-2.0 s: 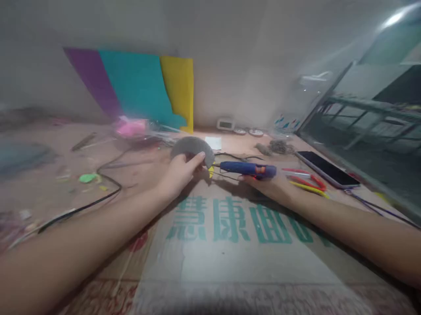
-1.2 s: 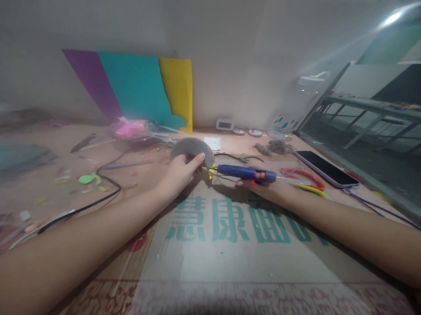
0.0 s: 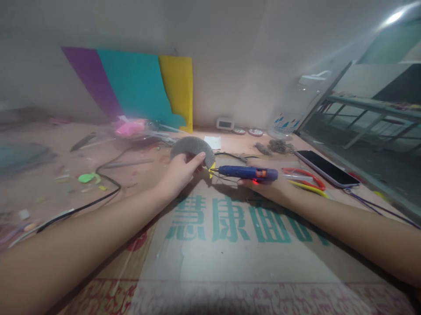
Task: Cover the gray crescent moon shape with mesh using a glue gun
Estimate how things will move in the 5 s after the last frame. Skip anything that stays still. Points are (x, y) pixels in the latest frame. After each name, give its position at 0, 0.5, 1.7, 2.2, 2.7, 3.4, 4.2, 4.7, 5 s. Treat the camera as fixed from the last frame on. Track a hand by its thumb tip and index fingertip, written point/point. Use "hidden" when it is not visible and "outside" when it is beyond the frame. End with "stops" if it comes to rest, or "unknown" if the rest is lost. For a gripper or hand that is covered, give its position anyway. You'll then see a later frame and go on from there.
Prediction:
blue hot glue gun: (250, 173) (249, 174) hidden (251, 167) (252, 166) (278, 126) (232, 132) stops
gray yarn: (227, 181) (227, 181) (227, 181) (227, 181) (227, 181) (227, 181) (227, 181) (227, 181) (218, 178)

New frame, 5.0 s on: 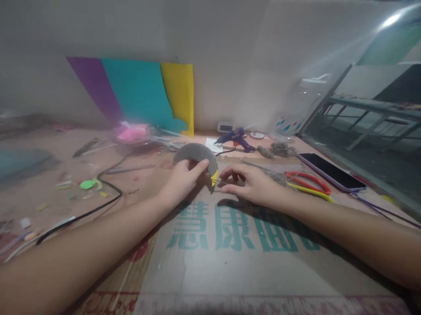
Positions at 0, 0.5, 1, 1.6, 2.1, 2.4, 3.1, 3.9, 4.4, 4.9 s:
gray yarn-wrapped crescent moon: (199, 152) (202, 153) (205, 156) (207, 157) (213, 154) (215, 152) (213, 156) (210, 158) (210, 159) (213, 155)
gray yarn: (220, 185) (224, 178) (225, 175) (226, 175) (230, 172) (231, 170) (230, 171) (227, 178) stops
left hand: (209, 160)/(205, 173) (211, 163)/(207, 174) (215, 165)/(210, 176) (216, 167)/(211, 177) (221, 172)/(211, 181) (219, 186)/(226, 173) (222, 175)/(215, 185) (220, 172)/(208, 187) (221, 175)/(210, 190) (227, 191)/(222, 178)
right hand: (220, 189)/(220, 182) (227, 176)/(224, 180) (226, 173)/(227, 177) (225, 175)/(225, 179) (227, 170)/(230, 177) (231, 168)/(233, 176) (229, 170)/(231, 177) (226, 179)/(230, 176) (225, 176)/(228, 180) (226, 172)/(231, 180)

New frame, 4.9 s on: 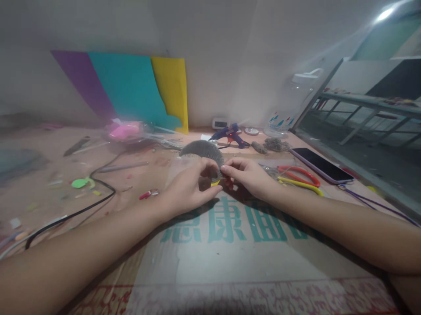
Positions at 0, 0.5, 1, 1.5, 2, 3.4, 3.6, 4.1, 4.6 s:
gray yarn-wrapped crescent moon: (206, 151) (206, 149) (204, 148) (206, 149) (207, 147) (206, 151) (208, 152) (214, 155) (201, 152)
left hand: (220, 186)/(215, 173) (213, 181)/(215, 171) (211, 180)/(215, 171) (212, 183)/(215, 172) (214, 178)/(213, 169) (211, 164)/(202, 175) (213, 166)/(204, 177) (212, 174)/(218, 171) (207, 161)/(209, 164)
right hand: (219, 167)/(224, 175) (218, 174)/(221, 179) (219, 174)/(219, 177) (217, 176)/(221, 181) (218, 174)/(222, 177) (220, 169)/(218, 172) (220, 170)/(220, 172) (220, 174)/(217, 176) (224, 166)/(218, 167)

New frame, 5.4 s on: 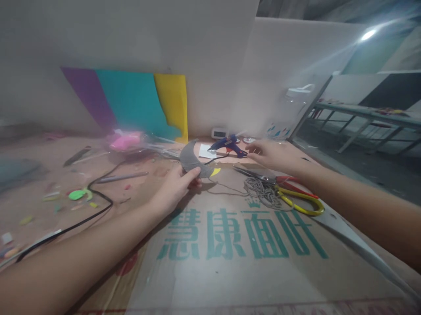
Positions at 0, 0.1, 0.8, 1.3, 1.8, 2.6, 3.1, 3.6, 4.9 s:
blue hot glue gun: (227, 144) (227, 144) (233, 135) (251, 172) (247, 181) (247, 180) (246, 181) (247, 180) (248, 171)
right hand: (246, 156)/(244, 154) (242, 158)/(242, 151) (233, 149)/(229, 150) (242, 179)/(245, 179) (238, 188)/(248, 188) (238, 187)/(244, 188) (238, 187)/(245, 188) (238, 186)/(245, 187) (237, 179)/(243, 181)

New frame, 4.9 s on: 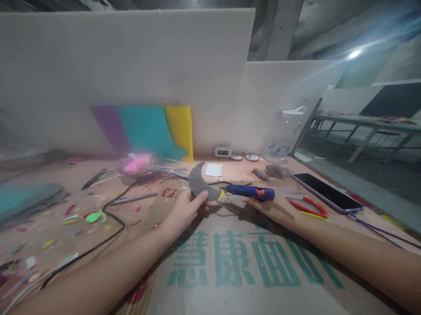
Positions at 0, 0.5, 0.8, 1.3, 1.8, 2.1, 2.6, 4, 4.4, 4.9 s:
gray yarn-wrapped crescent moon: (197, 183) (198, 184) (199, 184) (199, 184) (194, 182) (192, 183) (200, 186) (201, 188) (207, 186) (205, 182)
blue hot glue gun: (251, 192) (264, 162) (235, 162) (226, 161) stops
gray yarn: (232, 206) (232, 206) (232, 206) (232, 206) (232, 206) (221, 203) (230, 194) (231, 194) (231, 199) (230, 199)
left hand: (212, 191)/(206, 194) (213, 191)/(207, 195) (214, 191)/(207, 194) (212, 192)/(207, 195) (211, 190)/(206, 194) (210, 191)/(208, 196) (214, 197)/(210, 205) (213, 199)/(212, 201) (216, 199)/(212, 189) (213, 197)/(216, 189)
right hand: (241, 199)/(248, 200) (256, 167)/(253, 169) (236, 170)/(238, 170) (221, 168)/(226, 168) (229, 190)/(227, 193) (224, 205)/(221, 209) (231, 194)/(230, 195) (233, 193)/(228, 194) (229, 197)/(234, 204) (230, 197)/(232, 202)

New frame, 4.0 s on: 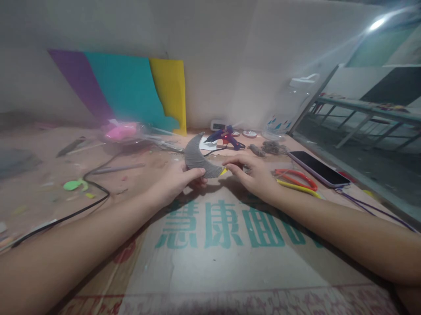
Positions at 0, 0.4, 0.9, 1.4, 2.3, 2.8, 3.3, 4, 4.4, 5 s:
gray yarn-wrapped crescent moon: (194, 157) (200, 156) (199, 152) (205, 161) (210, 171) (215, 178) (216, 183) (216, 170) (214, 172) (209, 169)
gray yarn: (226, 166) (225, 170) (223, 171) (225, 169) (244, 169) (244, 172) (244, 174) (247, 175) (256, 180) (229, 178)
left hand: (207, 170)/(206, 172) (210, 169)/(206, 161) (207, 167)/(210, 159) (202, 164)/(206, 160) (208, 169)/(210, 172) (213, 176)/(214, 179) (215, 180)/(213, 186) (208, 171)/(213, 172) (204, 170)/(216, 171) (204, 167)/(207, 162)
right hand: (228, 164)/(223, 165) (224, 168)/(228, 175) (225, 168)/(226, 174) (227, 169)/(224, 168) (234, 166)/(233, 165) (230, 171)/(229, 172) (228, 173)/(227, 175) (237, 153)/(242, 158) (251, 136)/(250, 151) (229, 185)/(231, 192)

